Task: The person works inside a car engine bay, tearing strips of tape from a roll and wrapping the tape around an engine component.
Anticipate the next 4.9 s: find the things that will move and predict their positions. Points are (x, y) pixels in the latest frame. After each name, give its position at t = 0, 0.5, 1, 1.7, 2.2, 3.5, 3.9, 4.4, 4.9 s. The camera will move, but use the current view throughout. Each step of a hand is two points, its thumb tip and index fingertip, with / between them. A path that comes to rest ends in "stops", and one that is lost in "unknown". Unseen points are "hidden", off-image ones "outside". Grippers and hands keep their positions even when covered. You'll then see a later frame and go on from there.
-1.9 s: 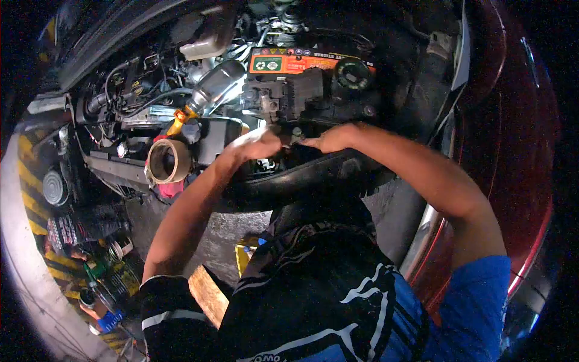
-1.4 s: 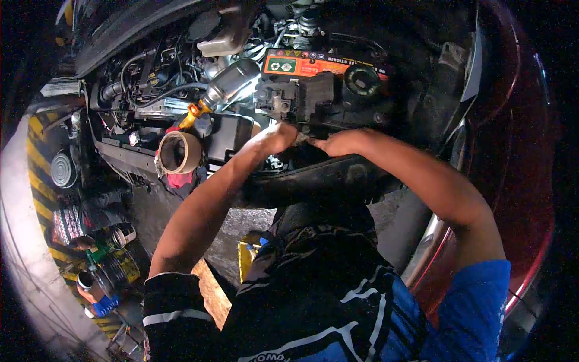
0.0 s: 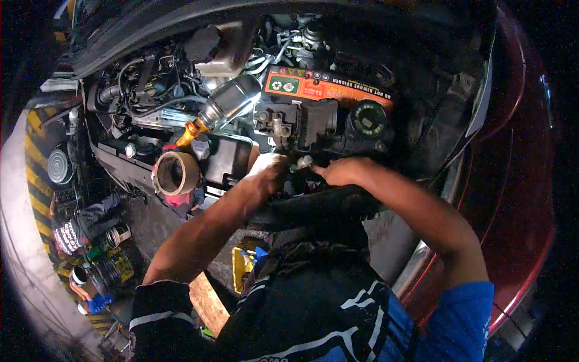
battery cable with metal terminal clamp: (303, 163) (306, 160) (306, 161) (305, 163) (311, 156) (321, 159) (319, 147) (312, 157) (305, 167)
left hand: (291, 169)/(294, 171) (292, 165)/(291, 155) (292, 171)/(294, 165) (287, 171)/(292, 166) (300, 178)/(301, 172) (326, 174)/(322, 166) (313, 169)/(313, 160) (296, 173)/(297, 168) (295, 169)/(297, 161)
right hand: (321, 176)/(311, 167) (319, 168)/(316, 163) (319, 170)/(318, 164) (326, 182)/(313, 168) (325, 174)/(322, 167) (336, 170)/(340, 154) (337, 171)/(341, 153) (321, 180)/(331, 155) (330, 176)/(336, 155)

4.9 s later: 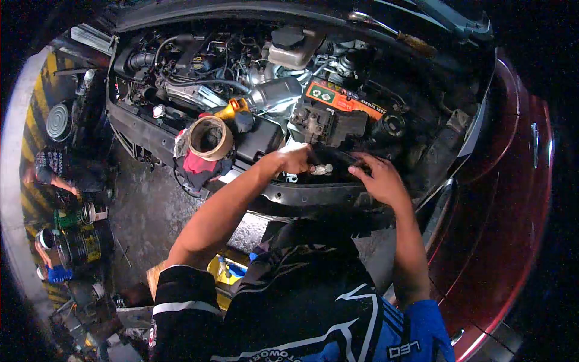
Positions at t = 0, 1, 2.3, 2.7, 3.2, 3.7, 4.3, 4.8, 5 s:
roll of beige masking tape: (210, 138) (210, 138) (210, 138) (210, 138) (210, 138) (210, 138) (212, 137) (213, 175) (233, 202)
battery cable with metal terminal clamp: (321, 169) hidden (299, 177) (299, 177) (299, 177) (299, 177) hidden hidden hidden
left hand: (313, 168)/(315, 163) (328, 170)/(327, 167) (299, 147)/(294, 139) (231, 186)/(230, 183) (222, 175)/(218, 169) (183, 181)/(179, 171) (181, 182)/(177, 176) (191, 201)/(179, 189) (218, 236)/(203, 230)
right hand: (353, 169)/(358, 155) (355, 166)/(360, 151) (354, 164)/(360, 154) (353, 168)/(355, 156) (323, 169)/(324, 159) (323, 152)/(320, 127) (220, 155)/(214, 137) (224, 201)/(224, 184) (249, 230)/(246, 215)

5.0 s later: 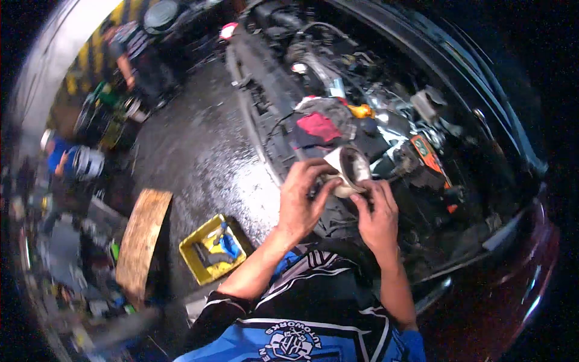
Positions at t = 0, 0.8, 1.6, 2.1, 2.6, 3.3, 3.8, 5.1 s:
roll of beige masking tape: (347, 171) (336, 216) (338, 221) (341, 240) (336, 238) (339, 257) (340, 260) (356, 182)
strip of masking tape: hidden hidden hidden hidden hidden (316, 258) (302, 249) (295, 159)
left hand: (336, 184)/(330, 171) (322, 241)/(317, 235) (328, 246)/(323, 240) (328, 247)/(326, 242) (325, 240)/(319, 228) (302, 254)/(304, 251) (266, 233)/(263, 228) (244, 148)/(238, 144)
right hand: (357, 196)/(363, 184) (347, 242)/(350, 232) (347, 250)/(351, 237) (348, 259)/(354, 240) (339, 264)/(350, 246) (334, 277)/(346, 253) (334, 276)/(345, 254) (357, 163)/(359, 169)

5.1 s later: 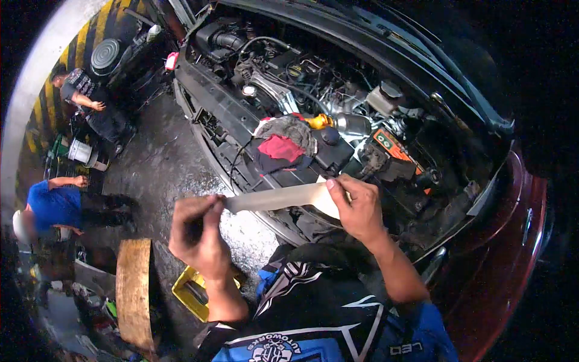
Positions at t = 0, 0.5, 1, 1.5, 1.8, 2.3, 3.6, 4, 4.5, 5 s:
roll of beige masking tape: (331, 199) (384, 91) (362, 12) hidden hidden hidden hidden hidden hidden hidden
strip of masking tape: (270, 199) (200, 242) (200, 242) (277, 216) (293, 209) (372, 223) (392, 271) (391, 278) (391, 279) (386, 265)
battery cable with metal terminal clamp: hidden hidden hidden hidden hidden (391, 194) (384, 186) (376, 199) (393, 194) (376, 198)
left hand: (216, 202)/(210, 201) (151, 240)/(151, 225) (183, 241)/(181, 229) (252, 211)/(249, 199) (259, 212)/(254, 199) (289, 193)/(284, 173) (358, 191)/(363, 193) (352, 202)/(353, 202) (368, 198)/(372, 196) (359, 202)/(363, 199)
right hand: (330, 185)/(332, 188) (399, 89)/(398, 87) (347, 17)/(350, 8) (280, 232)/(286, 214) (293, 225)/(299, 217) (387, 229)/(391, 219) (398, 279)/(399, 269) (396, 284)/(397, 278) (395, 282)/(395, 277) (392, 261)/(391, 261)

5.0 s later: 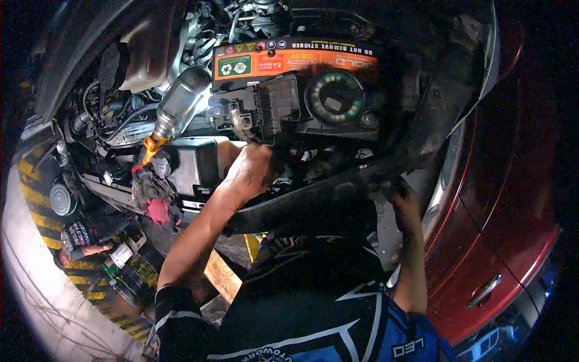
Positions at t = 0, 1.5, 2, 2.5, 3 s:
strip of masking tape: (382, 194) (320, 176) (310, 173) (301, 176) (310, 176)
battery cable with metal terminal clamp: (282, 167) (272, 162) (264, 162) (276, 152) (288, 151)
left hand: (278, 169)/(282, 157) (275, 147)/(288, 155) (273, 158)/(274, 162) (275, 165)/(273, 160) (278, 163)/(278, 163)
right hand: (385, 191)/(389, 179) (305, 167)/(305, 161) (320, 170)/(296, 165) (287, 157)/(288, 153) (300, 160)/(295, 159)

